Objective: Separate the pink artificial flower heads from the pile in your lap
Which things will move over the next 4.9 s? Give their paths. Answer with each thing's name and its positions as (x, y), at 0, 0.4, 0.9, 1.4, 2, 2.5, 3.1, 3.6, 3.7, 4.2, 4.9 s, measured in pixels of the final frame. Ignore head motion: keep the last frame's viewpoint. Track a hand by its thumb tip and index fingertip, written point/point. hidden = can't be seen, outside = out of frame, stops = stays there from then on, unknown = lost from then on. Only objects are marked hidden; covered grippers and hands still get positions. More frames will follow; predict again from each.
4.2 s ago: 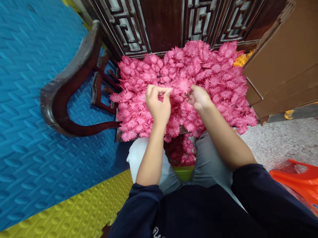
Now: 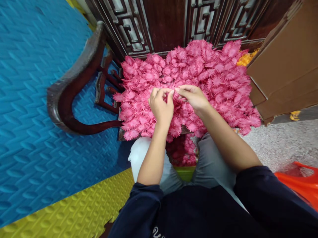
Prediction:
pink artificial flower head: (173, 91) (174, 91) (176, 88) (176, 89) (174, 90) (174, 90) (174, 93) (175, 92) (175, 91) (169, 86) (173, 90)
left hand: (171, 91)/(172, 94) (171, 91)/(171, 93) (175, 90)/(173, 92) (173, 92)/(174, 90) (175, 91)/(173, 96) (177, 93)/(171, 100) (178, 89)/(175, 94) (176, 86)/(171, 98) (174, 85)/(172, 97) (165, 83)/(165, 96) (173, 87)/(170, 98)
right hand: (171, 88)/(176, 92) (173, 89)/(175, 92) (176, 89)/(176, 92) (177, 87)/(177, 90) (176, 86)/(178, 88) (173, 87)/(175, 89) (169, 90)/(172, 95) (168, 87)/(174, 95) (170, 86)/(176, 95) (192, 83)/(191, 85) (173, 88)/(174, 87)

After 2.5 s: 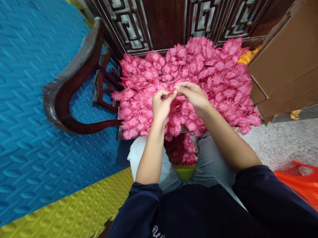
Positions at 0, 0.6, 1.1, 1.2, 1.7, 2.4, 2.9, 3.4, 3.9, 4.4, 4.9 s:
pink artificial flower head: (173, 89) (174, 92) (175, 90) (175, 90) (168, 84) (173, 88) (172, 89) (174, 87) (173, 87) (174, 88) (171, 87)
left hand: (176, 92)/(171, 98) (178, 87)/(174, 93) (176, 84)/(171, 96) (174, 83)/(171, 95) (164, 81)/(164, 94) (173, 85)/(170, 97) (175, 86)/(172, 97) (179, 89)/(175, 92) (177, 88)/(174, 97) (177, 88)/(174, 94) (175, 85)/(166, 98)
right hand: (173, 85)/(175, 87) (169, 88)/(171, 94) (168, 85)/(174, 93) (169, 84)/(175, 93) (192, 82)/(191, 84) (173, 86)/(173, 86) (172, 92)/(171, 90) (175, 88)/(175, 87) (173, 89)/(175, 89) (173, 90)/(176, 88) (172, 87)/(171, 91)

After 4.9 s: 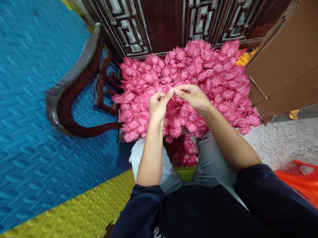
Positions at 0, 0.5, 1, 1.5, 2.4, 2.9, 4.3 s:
pink artificial flower head: hidden hidden hidden hidden (175, 62) (179, 94) (180, 94)
left hand: (175, 88)/(167, 101) (170, 84)/(168, 96) (155, 94)/(142, 85) (140, 94)/(138, 91) (147, 88)/(153, 88) (178, 97)/(179, 93) (179, 96)/(178, 95)
right hand: (172, 90)/(172, 94) (177, 88)/(179, 91) (203, 82)/(205, 77) (170, 80)/(170, 79) (176, 59)/(179, 65) (180, 98)/(180, 93) (182, 89)/(182, 96)

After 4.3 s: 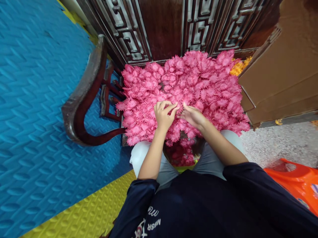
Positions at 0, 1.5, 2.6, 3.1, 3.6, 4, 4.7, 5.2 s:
pink artificial flower head: (179, 106) (178, 104) (174, 109) (178, 107) (180, 108) (180, 107) (178, 109) (191, 97)
left hand: (179, 107)/(178, 105) (177, 106)/(174, 99) (173, 104)/(174, 107) (177, 106)/(178, 107) (181, 110)/(180, 110) (178, 108)/(179, 108) (171, 108)/(171, 111) (149, 106)/(149, 110)
right hand: (181, 102)/(181, 108) (182, 104)/(182, 107) (178, 110)/(177, 112) (179, 107)/(180, 109) (183, 108)/(183, 111) (182, 105)/(181, 107) (180, 103)/(181, 110) (196, 96)/(197, 102)

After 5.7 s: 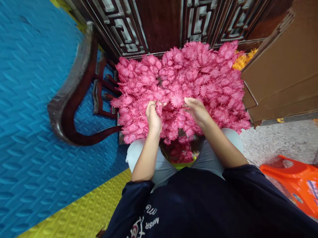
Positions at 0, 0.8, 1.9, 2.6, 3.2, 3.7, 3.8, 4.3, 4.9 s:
pink artificial flower head: (177, 100) (178, 105) (186, 94) (180, 104) (178, 105) (176, 103) (185, 97) (176, 100) (177, 106)
pink artificial flower head: hidden hidden hidden hidden hidden hidden (155, 99) (151, 100) (148, 101)
left hand: (154, 99)/(156, 108) (180, 107)/(179, 108) (139, 95)/(142, 98) (179, 105)/(178, 103) (177, 105)/(177, 107) (163, 105)/(164, 109) (149, 105)/(152, 109) (159, 100)/(156, 100) (179, 108)/(177, 108)
right hand: (185, 99)/(185, 101) (179, 107)/(180, 107) (193, 93)/(194, 96) (182, 104)/(182, 104) (181, 106)/(181, 106) (182, 99)/(184, 105) (189, 94)/(191, 102) (183, 100)/(185, 101) (178, 107)/(179, 109)

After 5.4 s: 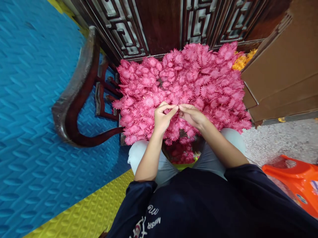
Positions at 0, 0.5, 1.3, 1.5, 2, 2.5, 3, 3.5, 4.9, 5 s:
pink artificial flower head: hidden hidden hidden hidden hidden hidden hidden (172, 128) (180, 118) (180, 118)
left hand: (179, 107)/(178, 107) (179, 107)/(177, 105) (177, 105)/(178, 107) (180, 107)/(179, 106) (169, 105)/(171, 109) (135, 106)/(138, 109) (163, 111)/(164, 114) (173, 126)/(171, 129) (171, 114)/(172, 120) (172, 115)/(173, 121)
right hand: (179, 108)/(179, 109) (180, 107)/(180, 106) (180, 106)/(181, 107) (180, 106)/(180, 107) (181, 101)/(182, 105) (202, 93)/(202, 97) (197, 102)/(200, 95) (170, 134)/(172, 127) (184, 116)/(185, 116) (184, 116)/(185, 116)

